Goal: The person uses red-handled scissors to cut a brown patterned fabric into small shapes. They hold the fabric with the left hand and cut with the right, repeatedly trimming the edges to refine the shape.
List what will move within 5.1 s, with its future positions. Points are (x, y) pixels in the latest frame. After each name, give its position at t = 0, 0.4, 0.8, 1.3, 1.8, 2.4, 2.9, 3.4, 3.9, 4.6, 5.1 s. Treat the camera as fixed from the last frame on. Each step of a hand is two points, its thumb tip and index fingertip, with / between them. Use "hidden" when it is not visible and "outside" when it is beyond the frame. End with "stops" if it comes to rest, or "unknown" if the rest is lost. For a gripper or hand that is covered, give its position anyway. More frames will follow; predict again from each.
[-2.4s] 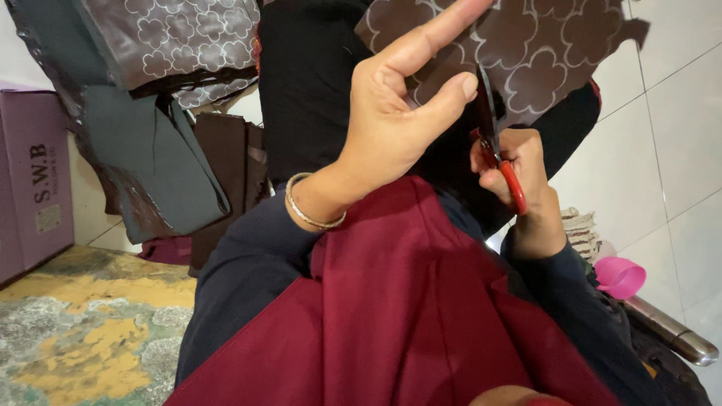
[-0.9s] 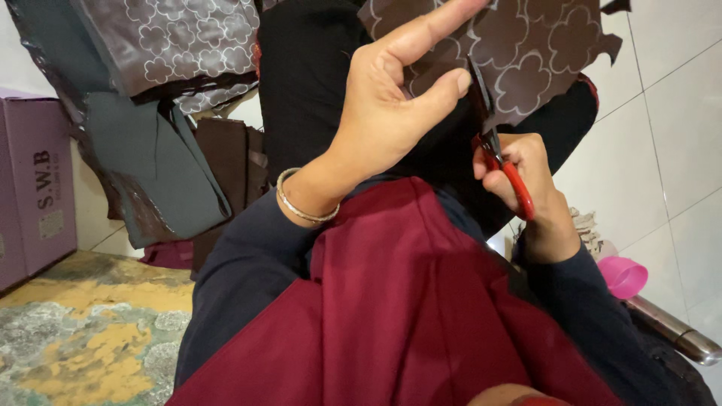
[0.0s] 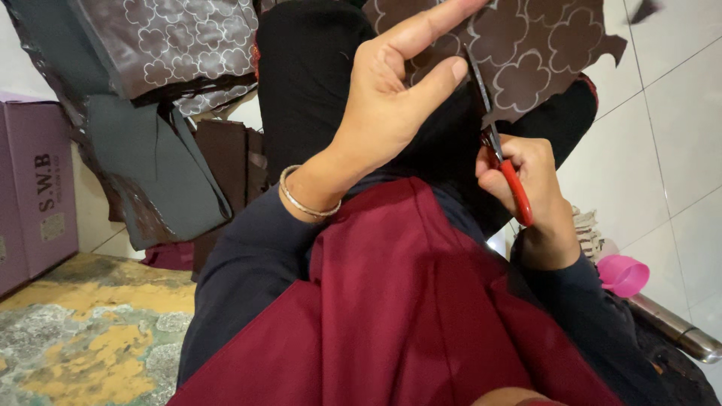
red-handled scissors: (494, 142) (494, 147) (490, 147) (490, 146) (490, 145) (490, 142) (488, 140) (474, 156) (514, 153) (520, 156) (515, 159)
brown flower-patterned fabric sheet: (505, 45) (504, 48) (506, 48) (509, 50) (506, 50) (508, 54) (508, 54) (432, 22) (465, 22) (494, 37) (493, 45)
left hand: (461, 69)/(471, 9) (463, 77)/(463, 5) (469, 82)/(468, 10) (472, 89)/(473, 15) (473, 91)/(465, 5) (480, 97)/(469, 3) (480, 92)/(473, 4) (435, 30)/(439, 2) (455, 52)/(459, 10) (456, 72)/(469, 8) (460, 87)/(485, 10)
right hand: (476, 177)/(486, 174) (482, 181)/(486, 186) (487, 181)/(480, 185) (489, 176)/(475, 180) (489, 175)/(479, 184) (491, 172)/(476, 176) (484, 168)/(471, 173) (491, 181)/(453, 171) (516, 192)/(494, 170) (531, 194)/(498, 179) (515, 198)/(504, 179)

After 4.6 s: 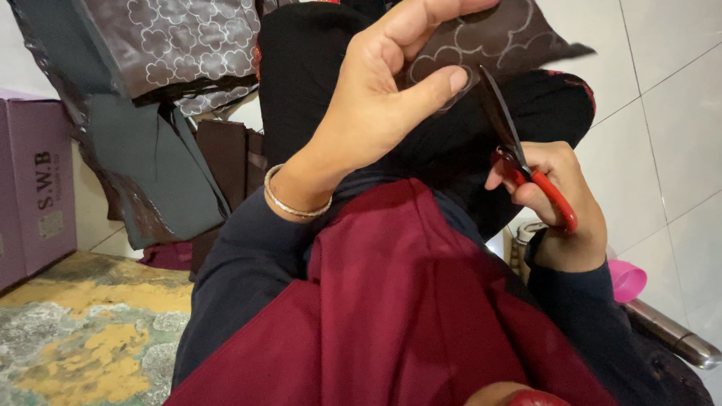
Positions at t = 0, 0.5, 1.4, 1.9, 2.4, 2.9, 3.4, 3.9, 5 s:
brown flower-patterned fabric sheet: (494, 43) (492, 49) (484, 61) (493, 71) (497, 80) (501, 71) (494, 73) (497, 86) (499, 96)
left hand: (457, 76)/(470, 14) (461, 91)/(486, 16) (455, 100)/(495, 28) (463, 93)/(500, 45) (466, 104)/(508, 44) (471, 107)/(507, 42) (467, 114)/(505, 48) (467, 129)/(514, 61) (469, 134)/(518, 62)
right hand: (530, 197)/(497, 183) (514, 202)/(502, 183) (537, 210)/(503, 185) (528, 207)/(499, 182) (534, 206)/(488, 179) (539, 204)/(502, 183) (530, 203)/(514, 186) (527, 208)/(503, 183) (525, 203)/(501, 187)

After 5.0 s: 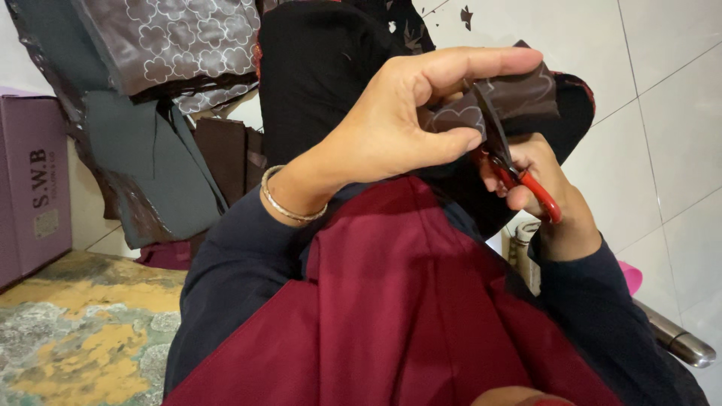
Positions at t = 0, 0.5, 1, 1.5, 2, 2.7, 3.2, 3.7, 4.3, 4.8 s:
red-handled scissors: (508, 164) (520, 143) (554, 68) (587, 38) (564, 51) (479, 114) (485, 115) (483, 119) (482, 119) (486, 124)
brown flower-patterned fabric sheet: (502, 95) (497, 49) (385, 11) stops
small brown fabric flower cutout: hidden (454, 87) (481, 63) (484, 64) (464, 63) (454, 55) (458, 66) stops
left hand: (469, 133)/(518, 62) (476, 105)/outside (479, 69)/(468, 56) (481, 93)/(480, 55) (464, 78)/(472, 50) (461, 63)/(454, 40) (469, 76)/(457, 53) (471, 77)/(457, 57) (470, 74)/(457, 56) (469, 78)/(455, 50)
right hand: (523, 203)/(499, 187) (532, 190)/(489, 161) (492, 86)/(494, 87) (528, 62)/(514, 49) (500, 71)/(497, 76) (485, 177)/(438, 119) (493, 176)/(446, 112) (493, 177)/(452, 109) (498, 176)/(455, 114) (501, 178)/(455, 128)

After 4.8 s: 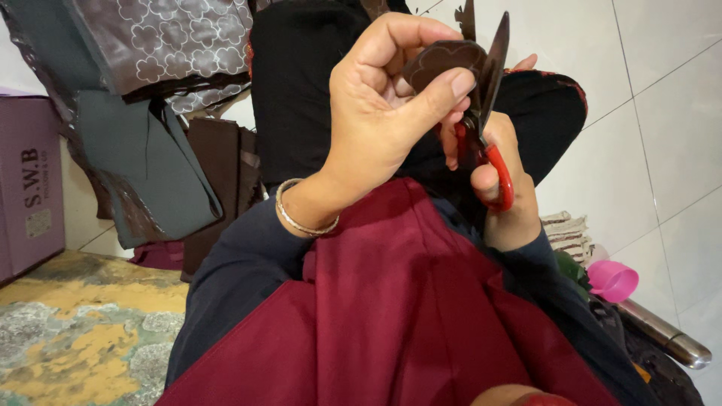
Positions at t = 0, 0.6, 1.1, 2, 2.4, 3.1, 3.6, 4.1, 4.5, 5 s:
red-handled scissors: (477, 124) (483, 125) (494, 125) (490, 109) (495, 111) (490, 107) (476, 98) (458, 95) (459, 94) (507, 55)
small brown fabric flower cutout: (444, 67) (445, 66) (444, 67) (451, 51) (447, 46) (456, 53) (448, 47) (429, 39) (427, 39) outside
left hand: (459, 78)/(445, 50) (460, 81)/(444, 54) (458, 83)/(435, 39) (466, 67)/(448, 39) (466, 50)/(450, 59) (455, 61)/(454, 75) (439, 48)/(437, 68) (424, 35)/(424, 59) (420, 41)/(422, 52) outside
right hand: (491, 176)/(447, 128) (506, 184)/(457, 140) (505, 177)/(493, 146) (515, 164)/(455, 116) (514, 167)/(468, 126) (520, 168)/(457, 112) (515, 155)/(438, 102) (484, 137)/(438, 140) (486, 138)/(445, 140) (502, 120)/(465, 80)

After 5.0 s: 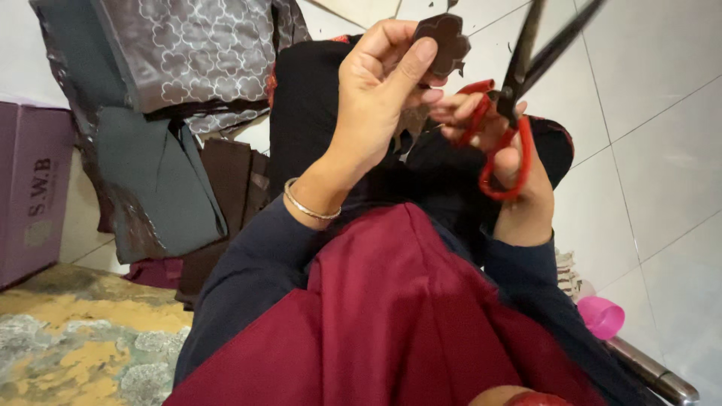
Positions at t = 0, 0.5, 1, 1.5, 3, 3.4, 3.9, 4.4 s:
red-handled scissors: (507, 101) (542, 104) (544, 134) (499, 169) (502, 189) (506, 177) (501, 177) (491, 172)
small brown fabric flower cutout: (441, 44) (466, 93) (456, 110) (449, 103) (443, 122) (463, 126) (465, 135) (459, 135)
left hand: (427, 49)/(432, 39) (456, 85)/(466, 56) (469, 111)/(470, 105) (456, 109)/(459, 99) (458, 122)/(464, 115) (468, 127)/(467, 125) (472, 138)/(464, 126) (470, 135)/(458, 116)
right hand: (503, 157)/(467, 121) (469, 111)/(493, 106) (480, 141)/(493, 129) (481, 199)/(480, 180) (480, 223)/(499, 209) (512, 215)/(475, 181) (515, 221)/(463, 182) (514, 205)/(461, 189)

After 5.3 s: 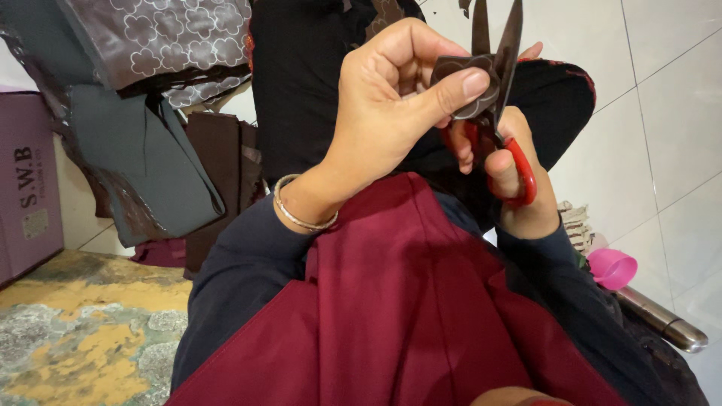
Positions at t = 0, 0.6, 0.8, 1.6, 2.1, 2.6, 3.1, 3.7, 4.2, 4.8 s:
red-handled scissors: (492, 124) (501, 123) (504, 121) (554, 67) (496, 103) (483, 117) (479, 118) (505, 130) (515, 143) (526, 149)
small brown fabric flower cutout: (465, 85) (460, 87) (458, 86) (478, 53) (452, 54) (454, 66) (454, 67) (461, 80) (437, 62) (444, 69)
left hand: (472, 79)/(460, 71) (472, 83)/(456, 73) (471, 82)/(459, 65) (474, 59)/(487, 45) (464, 58)/(469, 39) (466, 70)/(459, 46) (467, 71)/(459, 49) (471, 88)/(463, 58) (455, 73)/(456, 46) (457, 81)/(456, 49)
right hand: (512, 168)/(452, 143) (522, 165)/(490, 152) (527, 163)/(495, 147) (498, 68)/(488, 73) (484, 142)/(462, 104) (482, 158)/(448, 130) (480, 151)/(454, 144) (522, 177)/(473, 134) (491, 184)/(505, 154) (500, 193)/(513, 155)

